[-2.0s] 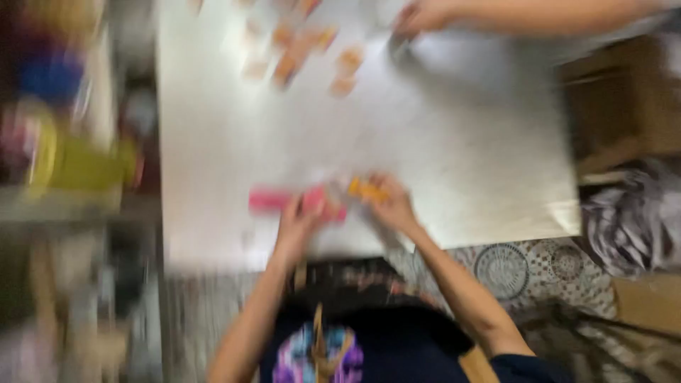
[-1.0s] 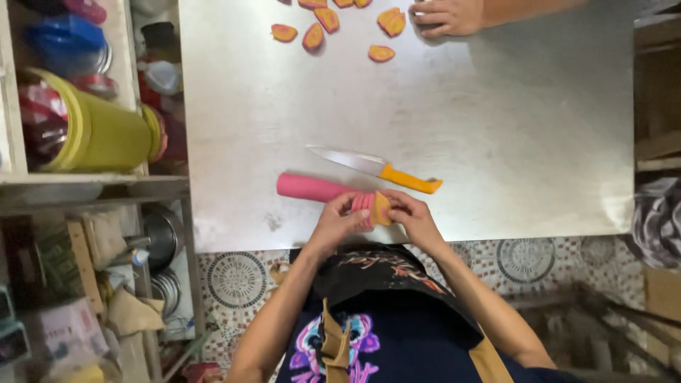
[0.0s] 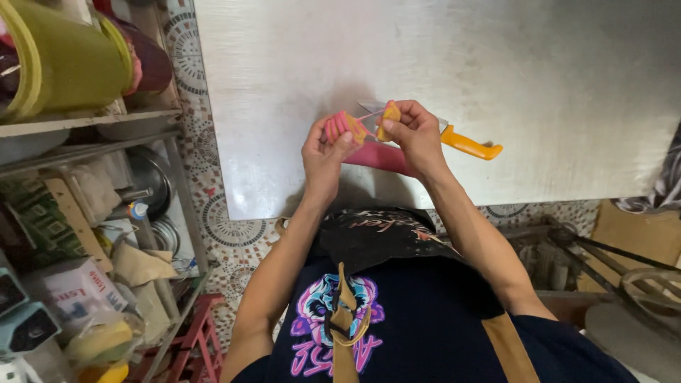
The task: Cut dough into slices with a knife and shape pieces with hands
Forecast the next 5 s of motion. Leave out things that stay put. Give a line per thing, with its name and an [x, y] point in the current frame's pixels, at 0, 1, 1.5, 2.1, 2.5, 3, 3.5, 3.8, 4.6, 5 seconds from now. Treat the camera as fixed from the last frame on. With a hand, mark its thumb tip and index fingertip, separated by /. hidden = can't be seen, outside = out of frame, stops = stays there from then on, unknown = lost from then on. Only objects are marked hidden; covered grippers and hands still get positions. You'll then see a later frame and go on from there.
stack of pink-yellow dough slices: [345, 129] [329, 129] [327, 93] stops
pink-yellow dough slice: [388, 120] [381, 118] [416, 126] [531, 171] [548, 186] [528, 175] [555, 155] [569, 155] [478, 106] [474, 102]
left hand: [348, 132]/[335, 116] [330, 130]/[318, 117] [386, 135]/[381, 101] [523, 176]/[521, 159] [556, 189]/[554, 177] [513, 166]/[512, 155] [547, 164]/[541, 133] [566, 160]/[565, 142] [460, 100]/[464, 83] [470, 97]/[462, 95]
right hand: [383, 122]/[389, 110] [367, 125]/[377, 117] [413, 126]/[416, 112] [513, 183]/[527, 155] [528, 201]/[552, 161] [540, 193]/[565, 158] [554, 165]/[575, 146] [571, 154]/[583, 140] [504, 114]/[511, 101] [482, 103]/[480, 88]

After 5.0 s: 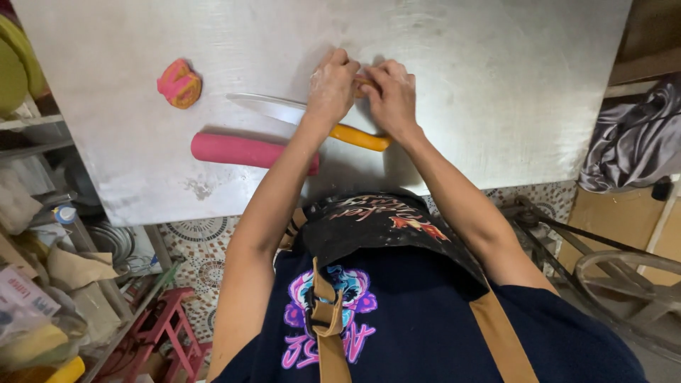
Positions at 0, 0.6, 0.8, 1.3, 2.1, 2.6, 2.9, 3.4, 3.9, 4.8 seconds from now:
stack of pink-yellow dough slices: [180, 84] [180, 84] [180, 84] [180, 84] [187, 78] [191, 93] [180, 97] [164, 90] [177, 109] [178, 121]
pink-yellow dough slice: [362, 84] [362, 87] [365, 89] [362, 90] [357, 92] outside hidden hidden hidden hidden
left hand: [359, 79]/[351, 78] [350, 80]/[350, 80] [362, 79]/[358, 83] [359, 82]/[354, 83] [199, 93]/[175, 62] [193, 98]/[177, 61] [190, 107]/[186, 91] [152, 89]/[162, 64] [168, 109]/[173, 84] [166, 118]/[172, 101]
right hand: [366, 86]/[363, 68] [372, 84]/[370, 79] [371, 84]/[367, 83] [365, 83]/[360, 82] [353, 91]/[358, 69] outside outside [163, 112]/[161, 61] [179, 128]/[185, 100] [191, 145]/[185, 133]

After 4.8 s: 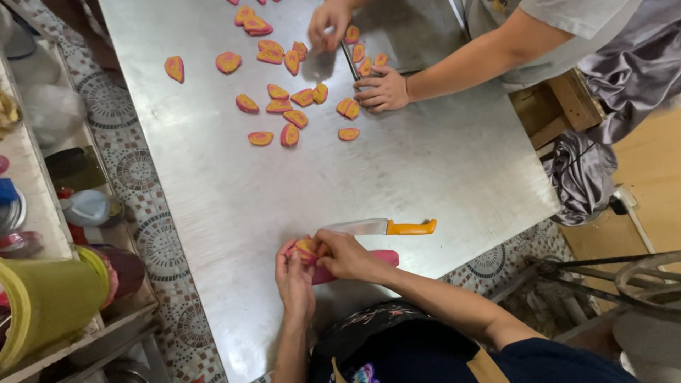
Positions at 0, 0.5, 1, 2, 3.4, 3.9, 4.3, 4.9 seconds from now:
stack of pink-yellow dough slices: [304, 251] [278, 256] [250, 247] [306, 241] [267, 222] [296, 238] [282, 238] [256, 258]
pink-yellow dough slice: hidden hidden hidden hidden hidden [310, 224] [315, 211] [291, 113]
left hand: [295, 252]/[294, 241] [272, 259]/[261, 251] [238, 250]/[235, 238] [294, 244]/[295, 224] [265, 225]/[256, 208] [287, 243]/[283, 223] [280, 239]/[267, 225] [266, 256]/[246, 247]
right hand: [323, 262]/[319, 254] [332, 236]/[329, 223] [278, 98]/[295, 79] [309, 241]/[309, 220] [271, 244]/[266, 211] [314, 223]/[309, 207] [318, 211]/[316, 198] [255, 127]/[266, 108]

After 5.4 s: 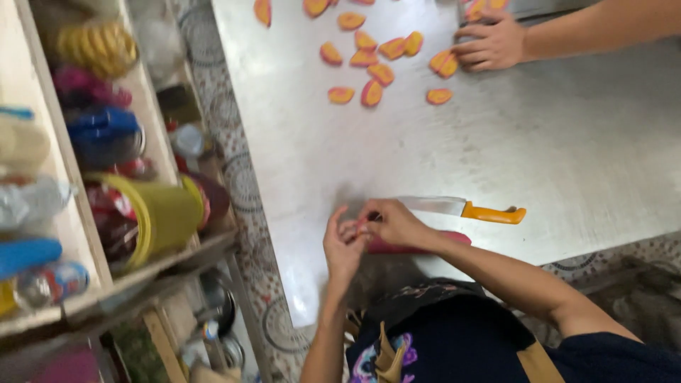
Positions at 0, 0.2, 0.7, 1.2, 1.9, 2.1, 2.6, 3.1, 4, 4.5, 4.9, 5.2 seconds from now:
knife with yellow-orange handle: [455, 207] [455, 207] [455, 207] [455, 207] [455, 207] [455, 207] [455, 207] [455, 207] [548, 236] [516, 258] [512, 276] [498, 291]
pink dough log: [417, 243] [417, 243] [417, 243] [417, 243] [417, 243] [417, 243] [417, 243] [417, 243] [402, 229] [394, 222] [415, 228] [404, 224]
stack of pink-yellow dough slices: [358, 227] [362, 221] [372, 221] [374, 222] [379, 223] [378, 225] [392, 220] hidden hidden hidden hidden hidden
left hand: [369, 235]/[345, 206] [371, 235]/[347, 207] [369, 231]/[361, 221] [369, 233]/[363, 218] [368, 228]/[366, 222] [369, 229]/[363, 219] [380, 237]/[368, 213] [358, 264]/[346, 247] [475, 240]/[463, 203] [382, 247]/[380, 217] [413, 259]/[411, 224] [455, 241]/[455, 215]
right hand: [358, 229]/[358, 223] [367, 224]/[367, 220] [378, 227]/[370, 214] [377, 226]/[378, 218] [377, 227]/[378, 219] [377, 228]/[373, 224] [390, 216]/[389, 210] [453, 192]/[455, 173] [550, 265]/[553, 263] [513, 294]/[517, 297] [506, 308]/[507, 312] [500, 327]/[504, 312]

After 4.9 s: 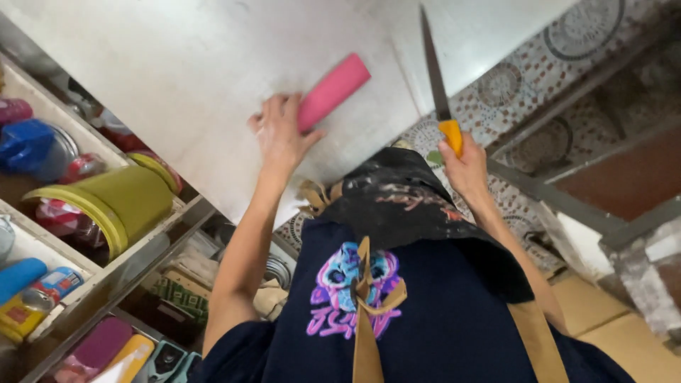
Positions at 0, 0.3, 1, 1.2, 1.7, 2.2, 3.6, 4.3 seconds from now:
knife with yellow-orange handle: [442, 103] [417, 128] [395, 124] [394, 123] [391, 117] [370, 90] [351, 72] [390, 132]
pink dough log: [325, 98] [308, 101] [317, 102] [316, 101] [310, 100] [311, 98] [308, 104] [308, 110]
left hand: [321, 135]/[300, 98] [356, 94]/[341, 63] [360, 88]/[352, 64] [359, 85]/[351, 63] [353, 82]/[348, 65] [353, 82]/[346, 63] [354, 88]/[343, 66] [356, 94]/[344, 74]
right hand: [439, 142]/[445, 145] [428, 166]/[434, 148] [410, 165]/[410, 133] [410, 165]/[410, 133] [410, 157]/[404, 124] [400, 133]/[379, 95] [386, 124]/[365, 82] [409, 170]/[405, 139]

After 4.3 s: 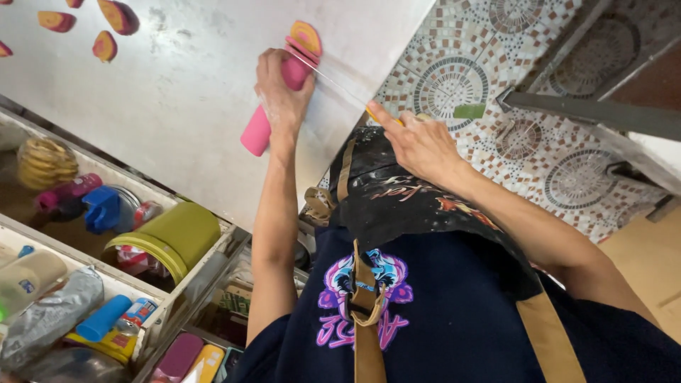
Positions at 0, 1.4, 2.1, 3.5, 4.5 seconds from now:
knife with yellow-orange handle: [354, 100] [362, 103] [332, 90] [306, 77] [398, 126]
left hand: [312, 74]/[291, 57] [309, 76]/[288, 61] [297, 77]/[282, 58] [295, 78]/[273, 58] [312, 91]/[275, 52]
right hand: [389, 133]/[371, 102] [395, 145]/[383, 111] [363, 125]/[345, 94] [348, 112]/[320, 78] [426, 165]/[415, 133]

